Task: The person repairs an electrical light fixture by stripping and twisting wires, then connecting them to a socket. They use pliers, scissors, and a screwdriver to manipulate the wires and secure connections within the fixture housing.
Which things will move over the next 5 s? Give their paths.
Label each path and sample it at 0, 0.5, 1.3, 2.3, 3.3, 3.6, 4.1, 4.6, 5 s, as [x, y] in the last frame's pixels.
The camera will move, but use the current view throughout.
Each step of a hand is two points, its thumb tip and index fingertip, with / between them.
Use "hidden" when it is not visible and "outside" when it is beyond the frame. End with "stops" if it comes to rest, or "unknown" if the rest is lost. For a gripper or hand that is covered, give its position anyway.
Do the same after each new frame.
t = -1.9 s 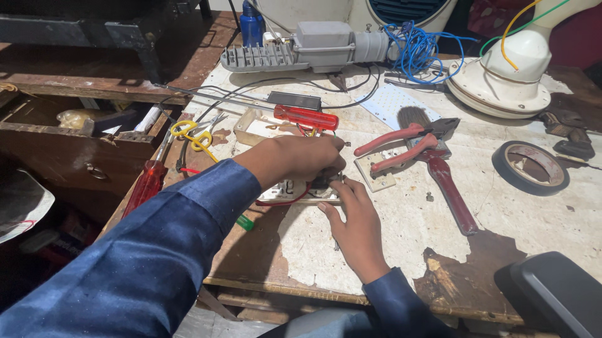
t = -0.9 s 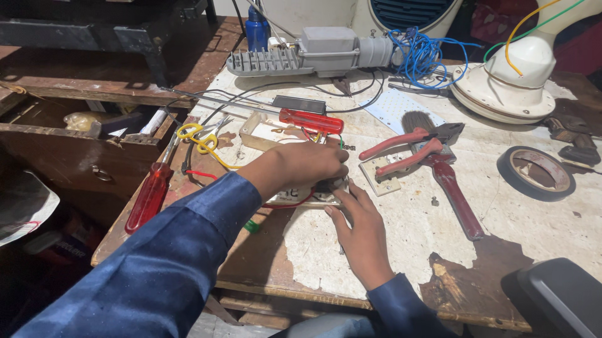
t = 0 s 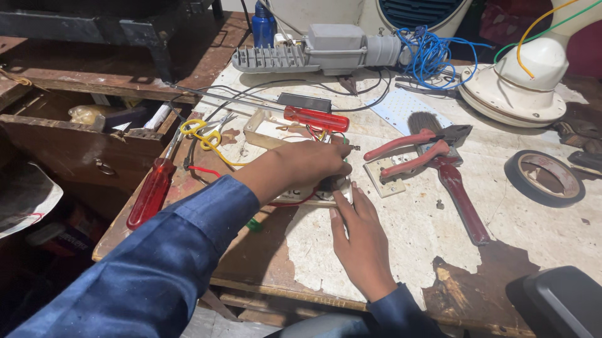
short green wire: [344, 141] [347, 147] hidden [348, 148] [359, 143] [357, 147] [359, 142] [360, 137] [361, 133]
left hand: [330, 177]/[340, 175] [336, 178]/[344, 176] [334, 185]/[339, 178] [333, 178]/[344, 180] [339, 182]/[340, 179] [322, 172]/[344, 168] [350, 171]/[344, 158] [349, 175]/[350, 154] [343, 151]/[340, 133]
right hand: [334, 214]/[337, 193] [335, 216]/[339, 194] [332, 218]/[338, 199] [332, 219]/[345, 193] [329, 221]/[336, 197] [336, 218]/[341, 191] [336, 218]/[348, 190] [336, 220]/[348, 199] [337, 217]/[347, 194]

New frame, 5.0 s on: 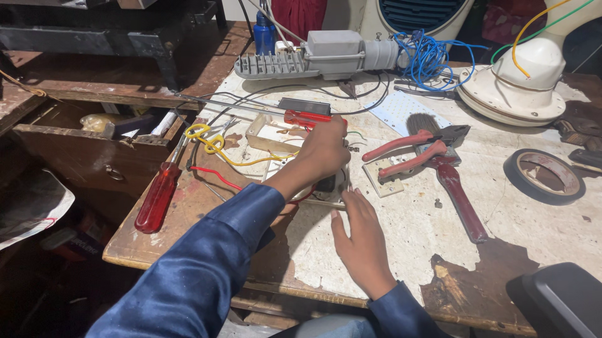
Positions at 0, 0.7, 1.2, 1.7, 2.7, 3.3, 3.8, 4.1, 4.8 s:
white switch and socket plate: [310, 183] [302, 173] [305, 173] [306, 178] [293, 185] [293, 185] [293, 185] [293, 185] [302, 181]
short green wire: [356, 134] [356, 134] [356, 134] [342, 128] [356, 135] [326, 150] [322, 160] [321, 167] [292, 185]
left hand: [341, 152]/[338, 134] [321, 133]/[319, 116] [325, 137]/[319, 117] [338, 161]/[338, 131] [356, 165]/[341, 135] [351, 166]/[315, 127] [351, 166]/[302, 129] [350, 163]/[293, 131] [330, 203]/[342, 189]
right hand: [335, 215]/[345, 193] [342, 210]/[343, 191] [345, 204]/[343, 196] [342, 190]/[355, 169] [371, 181]/[364, 174] [357, 190]/[350, 187] [350, 195]/[349, 197] [345, 198]/[347, 199] [349, 197]/[350, 192]

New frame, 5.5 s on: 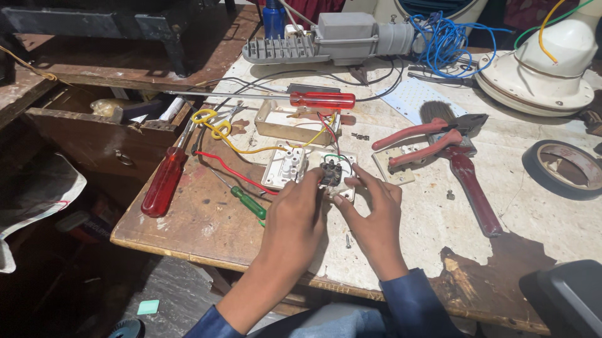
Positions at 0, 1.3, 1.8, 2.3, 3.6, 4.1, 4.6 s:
short green wire: [262, 221] [268, 233] [261, 226] [280, 203] [274, 197] [272, 196] [269, 194]
left hand: [321, 198]/[319, 173] [326, 205]/[319, 177] [317, 213]/[316, 178] [323, 222]/[331, 185] [320, 216]/[317, 175] [330, 215]/[333, 175] [332, 205]/[324, 171]
right hand: [335, 202]/[352, 166] [344, 198]/[343, 182] [351, 206]/[346, 202] [359, 206]/[352, 202] [342, 201]/[341, 188] stops

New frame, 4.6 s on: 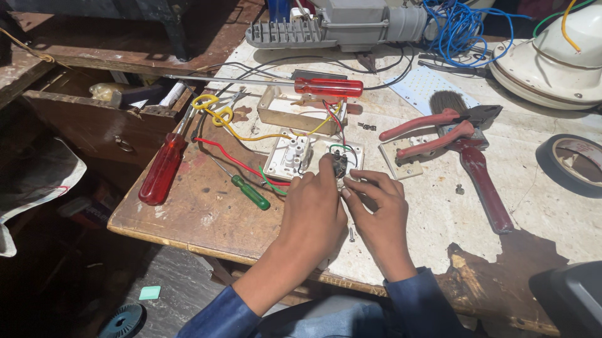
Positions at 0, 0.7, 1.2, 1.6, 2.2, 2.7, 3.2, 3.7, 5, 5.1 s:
short green wire: [270, 185] [270, 188] [275, 187] [274, 188] [271, 203] [281, 213] [282, 218] [278, 215] [276, 213] [275, 211]
left hand: [335, 197]/[328, 163] [341, 192]/[325, 163] [344, 195]/[329, 159] [340, 187]/[326, 143] [328, 200]/[322, 158] [334, 176]/[323, 159] [331, 174]/[321, 157] [334, 199]/[342, 169] [330, 177]/[326, 149] [329, 177]/[325, 145]

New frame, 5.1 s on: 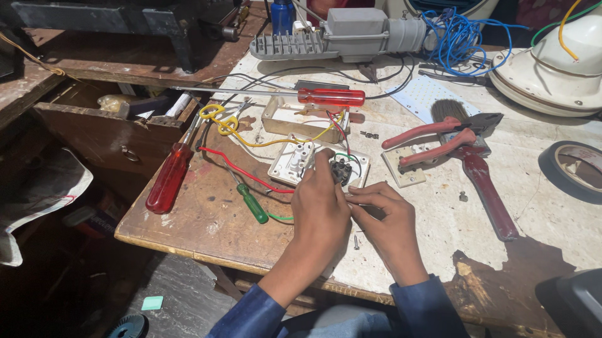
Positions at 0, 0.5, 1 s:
short green wire: [280, 219] [279, 213] [275, 207]
left hand: [333, 185]/[329, 153] [330, 197]/[334, 145] [328, 192]/[330, 151]

